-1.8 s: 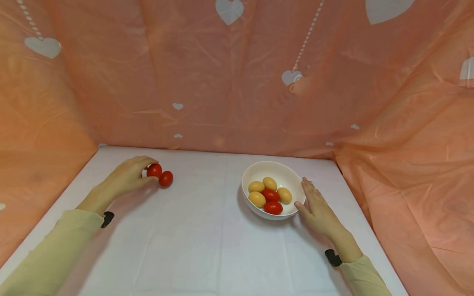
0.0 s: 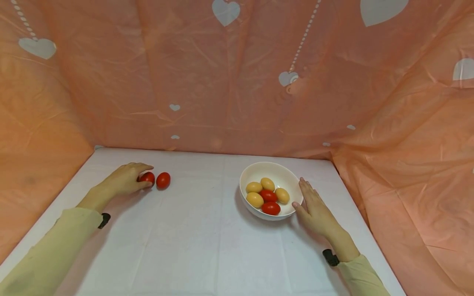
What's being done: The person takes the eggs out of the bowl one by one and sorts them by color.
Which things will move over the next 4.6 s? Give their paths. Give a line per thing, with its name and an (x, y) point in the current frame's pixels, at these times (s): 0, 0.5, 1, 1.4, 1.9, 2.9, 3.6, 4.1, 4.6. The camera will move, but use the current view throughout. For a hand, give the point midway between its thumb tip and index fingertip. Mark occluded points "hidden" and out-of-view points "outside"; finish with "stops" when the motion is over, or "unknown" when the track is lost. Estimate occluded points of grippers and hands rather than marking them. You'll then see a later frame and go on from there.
left hand: (149, 177) (161, 170) (186, 170) (212, 175) (239, 181) (270, 191) (271, 198) stops

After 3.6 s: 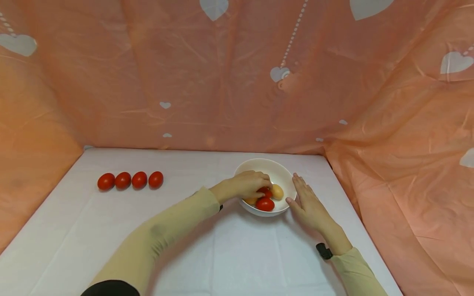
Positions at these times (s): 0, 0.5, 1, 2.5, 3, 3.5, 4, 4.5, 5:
red egg: (265, 192) (265, 192) (263, 191) (265, 189) (266, 188) (264, 184) (254, 177) (234, 171) (214, 168)
left hand: (265, 195) (266, 194) (263, 193) (264, 192) (266, 192) (263, 187) (252, 180) (233, 172) (212, 170)

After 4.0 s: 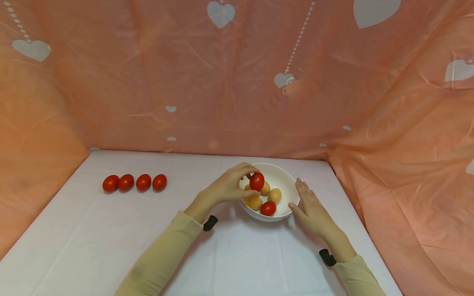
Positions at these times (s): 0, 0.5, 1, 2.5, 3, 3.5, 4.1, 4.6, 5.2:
red egg: (257, 181) (238, 174) (217, 171) (177, 176) (174, 179) stops
left hand: (256, 184) (236, 176) (216, 173) (175, 177) (173, 181) (173, 182) (172, 182) (172, 181) (181, 175)

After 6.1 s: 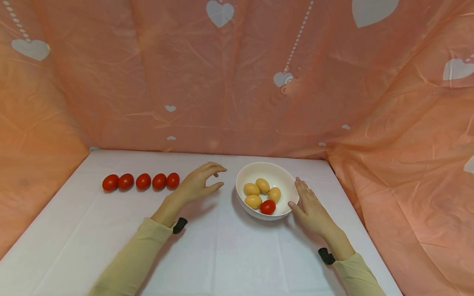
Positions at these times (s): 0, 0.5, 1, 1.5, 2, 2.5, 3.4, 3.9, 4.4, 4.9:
red egg: (268, 207) (268, 207) (268, 207) (268, 207) (268, 206) (268, 205) (271, 199) (269, 194) (256, 182) (233, 170)
left hand: (221, 178) (248, 183) (267, 195) (268, 205) (266, 208) (265, 208) (269, 202) (268, 196) (255, 184) (232, 172)

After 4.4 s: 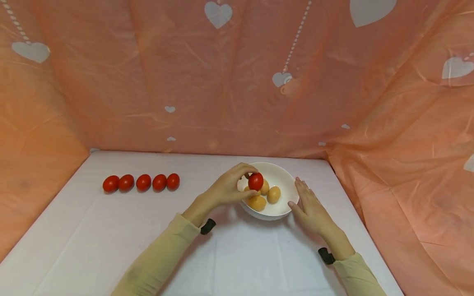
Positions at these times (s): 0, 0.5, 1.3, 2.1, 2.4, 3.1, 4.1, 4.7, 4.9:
red egg: (256, 182) (233, 171) (203, 169) (191, 176) (188, 178) (186, 181) (190, 181) stops
left hand: (255, 184) (232, 173) (202, 170) (190, 178) (188, 180) (186, 181) (193, 175) (216, 172) (226, 174)

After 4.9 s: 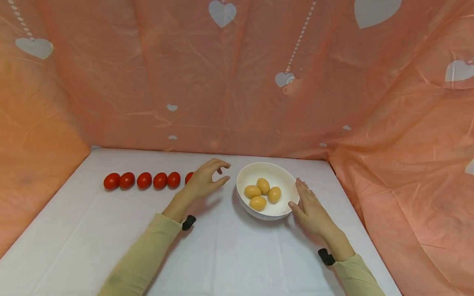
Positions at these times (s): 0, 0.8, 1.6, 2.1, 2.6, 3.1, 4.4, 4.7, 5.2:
yellow egg: (274, 195) (274, 195) (275, 194) (275, 195) (276, 194) (274, 188) (225, 181) (210, 183) (180, 186)
left hand: (227, 173) (266, 183) (276, 193) (275, 197) (276, 195) (275, 190) (225, 183) (209, 186) (178, 189)

